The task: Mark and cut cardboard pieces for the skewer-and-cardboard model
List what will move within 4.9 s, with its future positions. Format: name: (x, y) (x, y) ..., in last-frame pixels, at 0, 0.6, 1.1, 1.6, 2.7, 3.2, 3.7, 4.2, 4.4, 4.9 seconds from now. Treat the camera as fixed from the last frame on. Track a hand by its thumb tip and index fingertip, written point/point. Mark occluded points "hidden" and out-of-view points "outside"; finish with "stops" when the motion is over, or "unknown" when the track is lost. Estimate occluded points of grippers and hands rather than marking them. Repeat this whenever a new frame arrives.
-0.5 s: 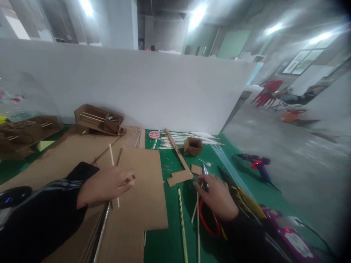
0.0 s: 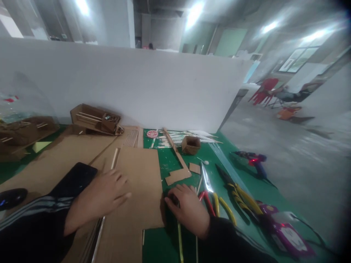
thin wooden skewer: (114, 165) (110, 161) (122, 149) (138, 184) (132, 200) (133, 197) (132, 196) stops
yellow patterned pencil: (180, 230) (180, 230) (188, 228) (211, 209) (168, 211) (166, 207) (165, 208) (167, 211) (167, 211) (169, 213)
left hand: (129, 191)/(125, 188) (121, 157)/(129, 152) (130, 152)/(138, 151) (151, 190)/(154, 188) (139, 206)/(143, 201) (138, 205)/(141, 201) (139, 202)/(141, 200) (96, 193)/(99, 191) (100, 193)/(101, 195) (102, 192)/(101, 195)
right hand: (167, 197)/(168, 201) (166, 210)/(164, 209) (186, 209)/(177, 205) (187, 181)/(192, 190) (163, 201)/(161, 205) (162, 197)/(159, 202) (162, 197)/(160, 202) (162, 197)/(159, 201) (161, 197)/(159, 201) (164, 195)/(160, 198)

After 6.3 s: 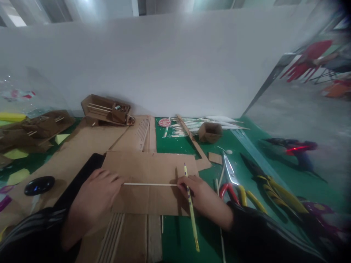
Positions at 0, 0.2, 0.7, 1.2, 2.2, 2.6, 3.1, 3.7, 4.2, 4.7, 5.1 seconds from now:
yellow patterned pencil: (191, 206) (191, 206) (191, 207) (191, 206) (215, 179) (212, 182) (210, 180) (221, 183) (219, 188) (216, 186) (233, 203)
left hand: (117, 183)/(124, 185) (116, 187)/(127, 185) (110, 189)/(125, 186) (117, 190)/(130, 184) stops
right hand: (182, 186)/(178, 189) (183, 186)/(178, 190) (183, 186)/(178, 189) (182, 186)/(178, 191) (179, 170)/(190, 186) (177, 173)/(187, 189) (178, 173)/(190, 187) (182, 172)/(188, 187) (183, 175)/(191, 192) (183, 178)/(192, 195) (195, 181)/(190, 202)

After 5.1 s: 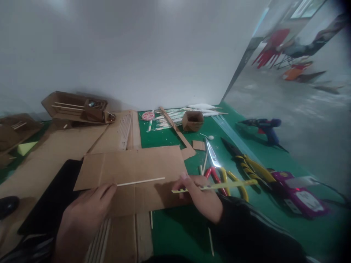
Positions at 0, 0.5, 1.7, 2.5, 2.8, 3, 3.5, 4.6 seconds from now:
yellow patterned pencil: hidden (202, 182) (204, 184) (208, 178) (210, 179) (210, 177) (211, 176) (210, 179)
right hand: (178, 171)/(176, 192) (172, 174)/(182, 191) (174, 178)/(185, 195) (173, 165)/(179, 182) stops

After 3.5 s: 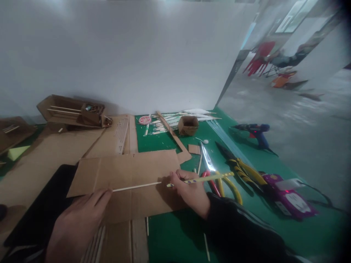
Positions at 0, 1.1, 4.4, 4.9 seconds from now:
rectangular cardboard sheet: (128, 186) (128, 186) (144, 115) (148, 122)
thin wooden skewer: (134, 187) (134, 187) (114, 52) (126, 63)
yellow patterned pencil: (200, 180) (200, 182) (197, 192) (197, 192)
left hand: (91, 204)/(108, 194) (91, 205)/(108, 194) (116, 62)/(113, 83) (127, 71)/(124, 84)

